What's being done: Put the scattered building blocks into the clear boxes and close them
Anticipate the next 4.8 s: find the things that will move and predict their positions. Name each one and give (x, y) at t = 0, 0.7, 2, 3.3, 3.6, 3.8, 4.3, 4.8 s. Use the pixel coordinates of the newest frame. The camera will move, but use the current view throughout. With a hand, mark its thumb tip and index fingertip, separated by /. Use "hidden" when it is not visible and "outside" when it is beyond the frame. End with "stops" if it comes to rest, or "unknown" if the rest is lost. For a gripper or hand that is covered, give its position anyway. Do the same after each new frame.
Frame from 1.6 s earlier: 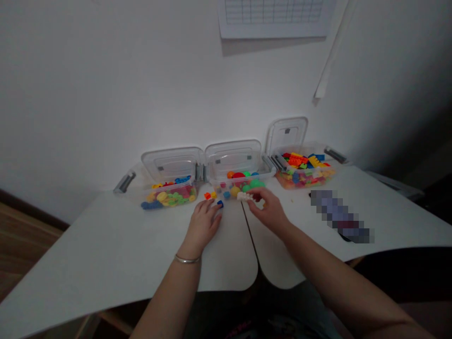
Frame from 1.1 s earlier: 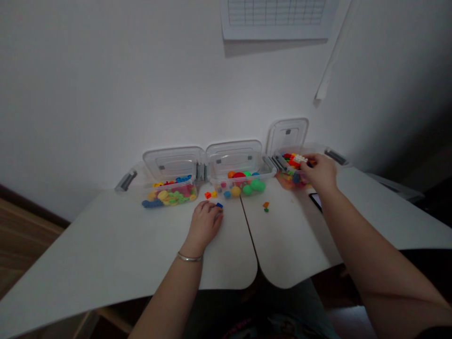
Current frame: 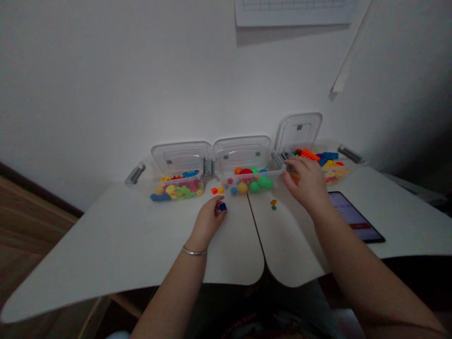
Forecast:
small dark blue block: (222, 206) (231, 215) (318, 166) stops
small yellow block: (221, 190) (221, 190) (221, 190) (233, 211) (235, 210) (235, 214) (286, 171) hidden
small orange block: (215, 190) (215, 190) (215, 190) (229, 211) stops
left hand: (222, 212)/(223, 198) (231, 217)/(235, 212) (216, 208)/(219, 202) (229, 213)/(232, 205) (227, 214)/(230, 207) (228, 213)/(229, 210) (229, 212)/(230, 207) (227, 212)/(229, 207)
right hand: (285, 173)/(283, 164) (232, 215)/(230, 213) (308, 165)/(305, 158) (237, 211)/(233, 204) (232, 215)/(232, 208) (234, 216)/(233, 213) (281, 172)/(279, 166) (320, 158)/(315, 158)

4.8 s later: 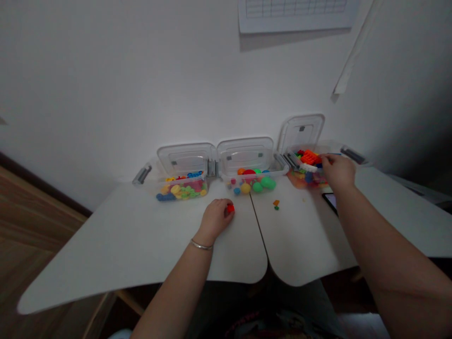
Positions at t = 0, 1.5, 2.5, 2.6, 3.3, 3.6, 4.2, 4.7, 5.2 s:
small orange block: (230, 208) (256, 193) hidden hidden hidden hidden hidden hidden hidden
clear box of colored balls: (251, 178) (251, 178) (251, 178) (251, 178) (251, 178) (251, 178) (251, 180) (252, 189) (256, 197)
white lid with gray handle: (245, 154) (245, 154) (245, 154) (245, 154) (245, 154) (243, 155) (245, 156) (244, 148) (254, 169)
left hand: (231, 212)/(232, 206) (228, 206)/(228, 190) (223, 202)/(227, 196) (223, 202)/(227, 196) (223, 205)/(225, 187) (221, 206)/(222, 186) (228, 186)/(228, 174) (229, 198)/(230, 194) (229, 204)/(223, 192)
right hand: (323, 158)/(318, 158) (257, 195)/(255, 190) unknown

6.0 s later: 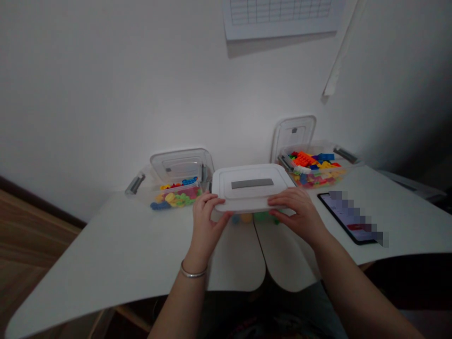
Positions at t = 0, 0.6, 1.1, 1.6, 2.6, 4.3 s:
clear box of colored balls: (253, 208) (251, 209) (252, 209) (252, 210) (251, 209) (243, 205)
white lid with gray handle: (252, 186) (250, 186) (251, 187) (251, 188) (250, 187) (242, 181)
left hand: (228, 210)/(222, 201) (217, 199)/(204, 186) (216, 198)/(205, 185) (218, 201)/(210, 184) (218, 199)/(208, 183) unknown
right hand: (270, 210)/(270, 205) (284, 194)/(281, 185) (289, 188)/(292, 175) (289, 190)/(285, 178) (288, 189)/(287, 177) (259, 202)/(259, 193)

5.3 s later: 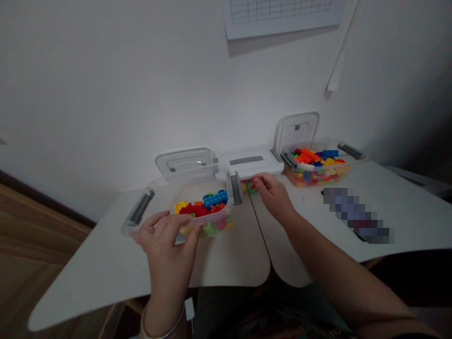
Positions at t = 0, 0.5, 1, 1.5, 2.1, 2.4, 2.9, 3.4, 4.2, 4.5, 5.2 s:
clear box of assorted toys: (188, 207) (230, 216) (251, 212) (249, 212) (251, 213) (252, 213) (251, 227) (252, 229) stops
white lid with gray handle: (186, 165) (186, 165) (186, 165) (184, 166) (181, 172) (198, 172) (246, 211) (252, 211) (251, 211) (253, 213) (251, 214)
left hand: (199, 223)/(194, 223) (242, 245)/(246, 236) unknown
right hand: (255, 179)/(251, 182) (264, 200)/(262, 196) (287, 192)/(287, 191) (285, 190)/(286, 188) (286, 191)/(287, 188) (286, 190)/(287, 188) (287, 190)/(282, 190) (290, 190)/(283, 185) (288, 196)/(287, 184) (287, 206)/(285, 185) (291, 205)/(288, 188)

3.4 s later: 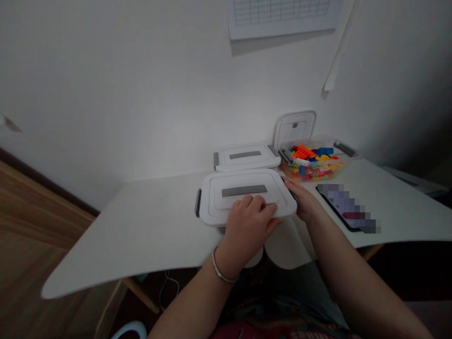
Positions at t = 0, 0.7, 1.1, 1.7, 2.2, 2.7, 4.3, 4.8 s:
clear box of assorted toys: (247, 218) (248, 227) (249, 229) (246, 229) (221, 233) (190, 223) (184, 178) (183, 177)
white lid with gray handle: (245, 194) (245, 197) (246, 199) (245, 200) (220, 206) (185, 200) (179, 163) (180, 163)
left hand: (280, 224)/(275, 210) (206, 201)/(194, 190) (209, 204)/(204, 187) (208, 210)/(199, 192) (184, 215)/(165, 206) (196, 215)/(191, 207) (186, 179)/(180, 173) (195, 178)/(190, 170)
right hand: (283, 182)/(277, 178) (281, 187)/(282, 178) (280, 196)/(279, 178) (283, 195)/(281, 180) (250, 221)/(259, 187) (221, 218)/(226, 187) (292, 174)/(295, 159) (293, 171)/(293, 159)

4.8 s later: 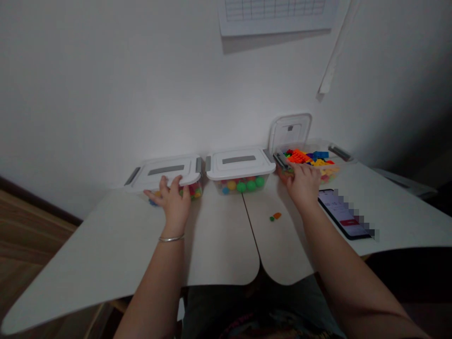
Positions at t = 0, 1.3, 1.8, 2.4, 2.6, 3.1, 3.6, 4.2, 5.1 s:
clear box of building blocks: (310, 165) (310, 165) (310, 165) (310, 165) (310, 165) (310, 165) (307, 165) (320, 161) (339, 179)
white lid with gray handle: (290, 133) (290, 126) (308, 109) (244, 171) (246, 174) (212, 171) (195, 173) (188, 173) (235, 178)
left hand: (186, 186)/(181, 177) (209, 211)/(216, 209) (212, 210)/(218, 206) (198, 192)/(203, 189) (209, 194)/(211, 191) (186, 209)/(179, 202) (176, 211)/(170, 205) (175, 214)/(168, 207) (233, 210)/(225, 200)
right hand: (290, 176)/(289, 163) (271, 137)/(270, 138) (280, 117)/(280, 121) (250, 193)/(249, 191) (254, 196)/(250, 198) (284, 187)/(283, 176) (289, 176)/(292, 169) (296, 174)/(297, 171) (303, 191)/(306, 188)

